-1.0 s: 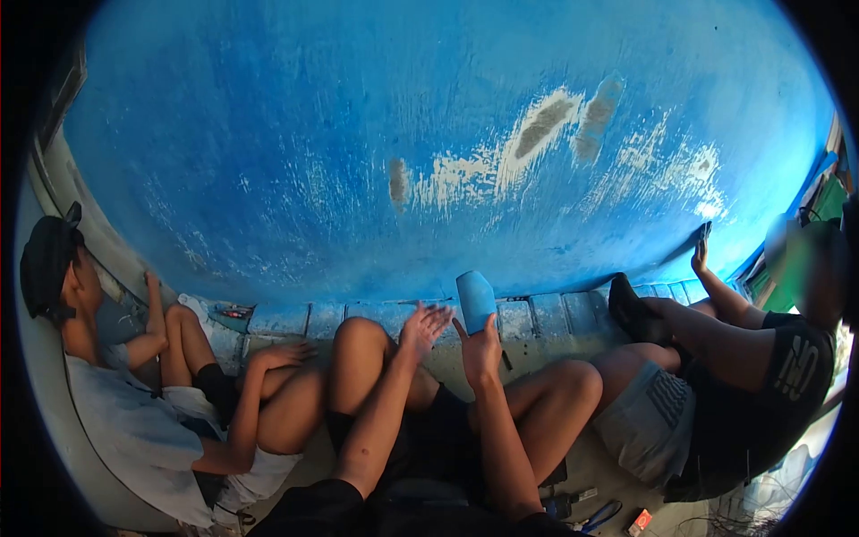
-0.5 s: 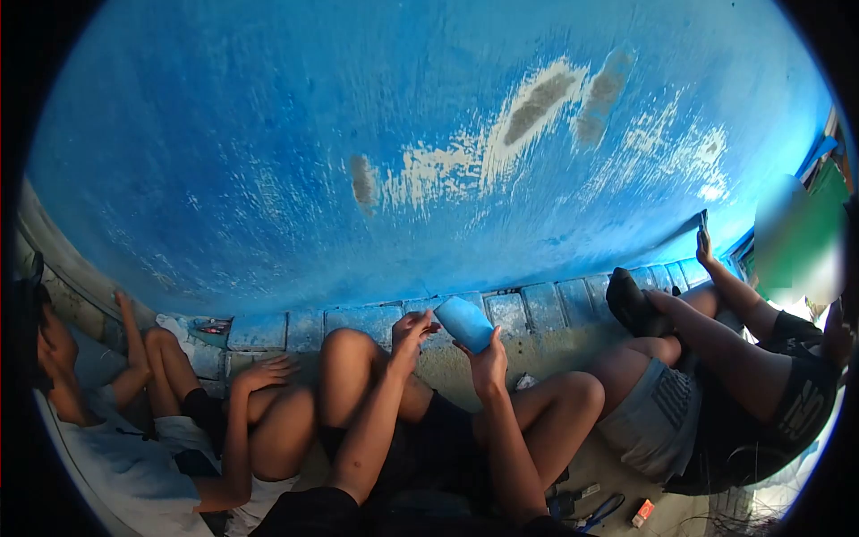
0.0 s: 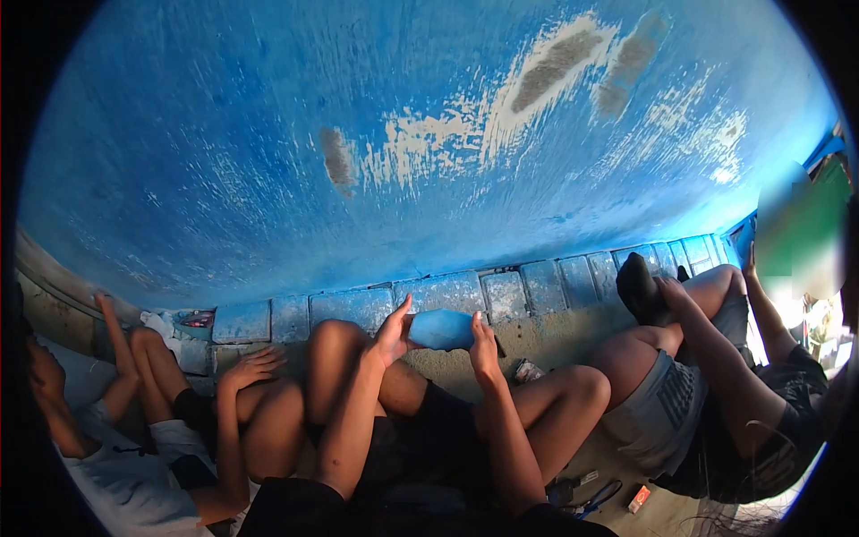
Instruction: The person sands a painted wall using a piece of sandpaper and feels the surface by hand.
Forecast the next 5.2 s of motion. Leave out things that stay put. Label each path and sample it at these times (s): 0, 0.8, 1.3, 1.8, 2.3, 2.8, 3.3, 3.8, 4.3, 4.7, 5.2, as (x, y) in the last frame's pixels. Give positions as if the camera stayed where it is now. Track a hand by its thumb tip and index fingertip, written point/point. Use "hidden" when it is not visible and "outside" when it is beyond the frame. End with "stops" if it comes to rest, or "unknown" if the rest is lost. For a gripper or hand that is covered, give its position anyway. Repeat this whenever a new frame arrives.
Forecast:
blue sandpaper sheet: (442, 330) (272, 220) (391, 100) (408, 100) (411, 103) (421, 114) (415, 56) (414, 140) (407, 195) (416, 161) (411, 117)
left hand: (408, 295)/(437, 317) (308, 266)/(328, 262) (454, 168)/(408, 112) (462, 168)/(422, 116) (468, 171)/(427, 118) (468, 180)/(428, 126) (479, 127)/(428, 69) (461, 192)/(423, 144) (445, 230)/(416, 193) (453, 199)/(417, 155) (461, 173)/(422, 122)
right hand: (481, 312)/(464, 334) (490, 311)/(460, 321) (486, 312)/(455, 322) (464, 313)/(445, 327) (455, 315)/(440, 327) (423, 368)/(433, 365) (422, 369)/(430, 367) (417, 368)/(423, 366) stops

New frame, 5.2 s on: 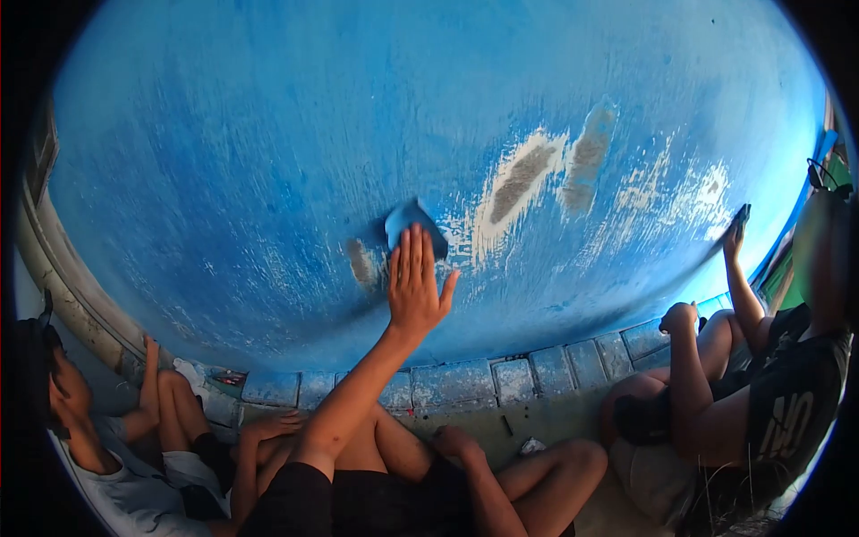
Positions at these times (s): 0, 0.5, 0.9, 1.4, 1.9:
blue sandpaper sheet: (415, 231) (389, 201) (392, 236) (389, 256) (405, 309)
left hand: (455, 275)/(423, 235) (448, 248)/(402, 211) (438, 273)/(401, 238) (427, 289)/(394, 254) (432, 335)/(410, 304)

